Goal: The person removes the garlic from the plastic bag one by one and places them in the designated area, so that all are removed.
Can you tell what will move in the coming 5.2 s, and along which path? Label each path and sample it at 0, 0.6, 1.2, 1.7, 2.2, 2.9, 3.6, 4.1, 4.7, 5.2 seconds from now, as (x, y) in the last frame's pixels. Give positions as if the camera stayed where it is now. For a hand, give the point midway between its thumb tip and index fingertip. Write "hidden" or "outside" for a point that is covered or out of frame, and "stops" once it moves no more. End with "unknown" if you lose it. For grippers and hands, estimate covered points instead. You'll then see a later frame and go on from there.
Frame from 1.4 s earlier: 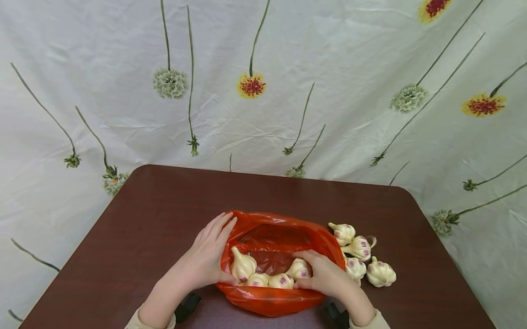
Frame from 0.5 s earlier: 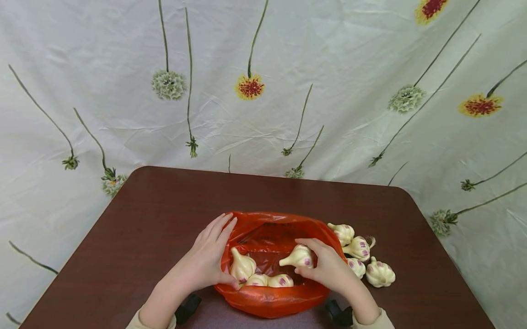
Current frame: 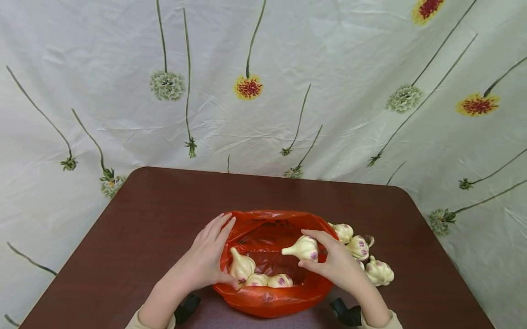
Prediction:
white garlic bulb with purple marks: (304, 249) (338, 241) (377, 264) (387, 286) (387, 295) (381, 292) stops
right hand: (289, 245) (322, 239) (359, 258) (367, 278) (373, 290) (369, 286) (369, 272) (348, 249) (302, 237) (272, 257)

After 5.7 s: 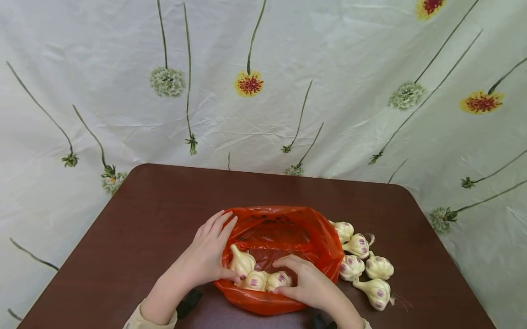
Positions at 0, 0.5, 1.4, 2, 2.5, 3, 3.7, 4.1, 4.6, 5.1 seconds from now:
white garlic bulb with purple marks: (279, 281) (279, 283) (283, 275) (302, 250) (331, 238) (355, 241) (370, 267) (365, 283) (353, 295) (348, 298)
right hand: (262, 277) (261, 283) (265, 275) (284, 249) (316, 237) (341, 238) (356, 262) (348, 276) (336, 289) (330, 294)

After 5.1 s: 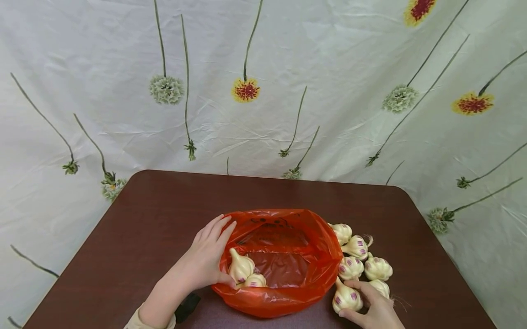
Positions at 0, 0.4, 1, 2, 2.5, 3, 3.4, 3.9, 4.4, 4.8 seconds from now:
right hand: (330, 296) (328, 294) (334, 291) (319, 265) (297, 243) (271, 232) (250, 236) (234, 253) (226, 264) (224, 266)

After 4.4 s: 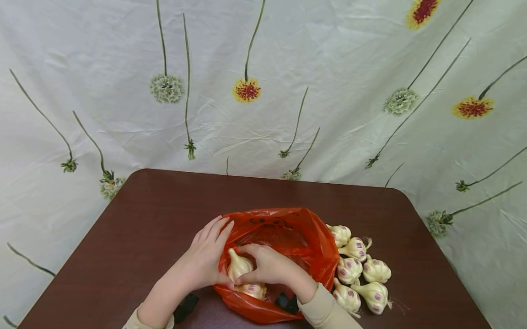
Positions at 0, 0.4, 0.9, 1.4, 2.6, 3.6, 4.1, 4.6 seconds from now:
large white garlic bulb: (240, 268) (239, 269) (238, 269) (244, 258) (310, 229) (362, 265) (382, 297) (378, 312)
right hand: (225, 264) (222, 267) (221, 269) (228, 256) (298, 228) (350, 263) (372, 294) (368, 306)

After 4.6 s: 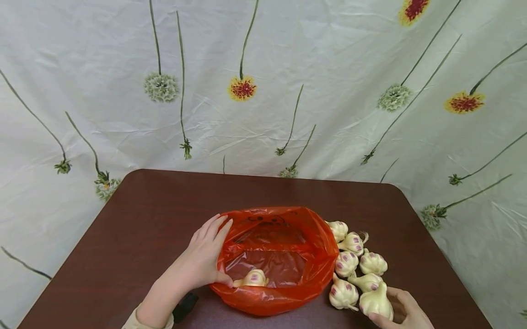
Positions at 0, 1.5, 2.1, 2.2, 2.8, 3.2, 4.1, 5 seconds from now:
large white garlic bulb: (375, 304) (366, 301) stops
right hand: (365, 300) (349, 269) (317, 245) (312, 241) (277, 231) (255, 243) (237, 279) (237, 274)

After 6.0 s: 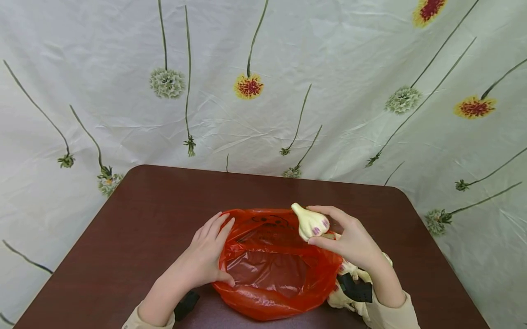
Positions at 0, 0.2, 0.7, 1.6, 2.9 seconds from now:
white garlic bulb with purple marks: (312, 225) (338, 216) (370, 216) (373, 231) (363, 236)
right hand: (298, 224) (324, 216) (357, 213) (363, 224) (350, 216)

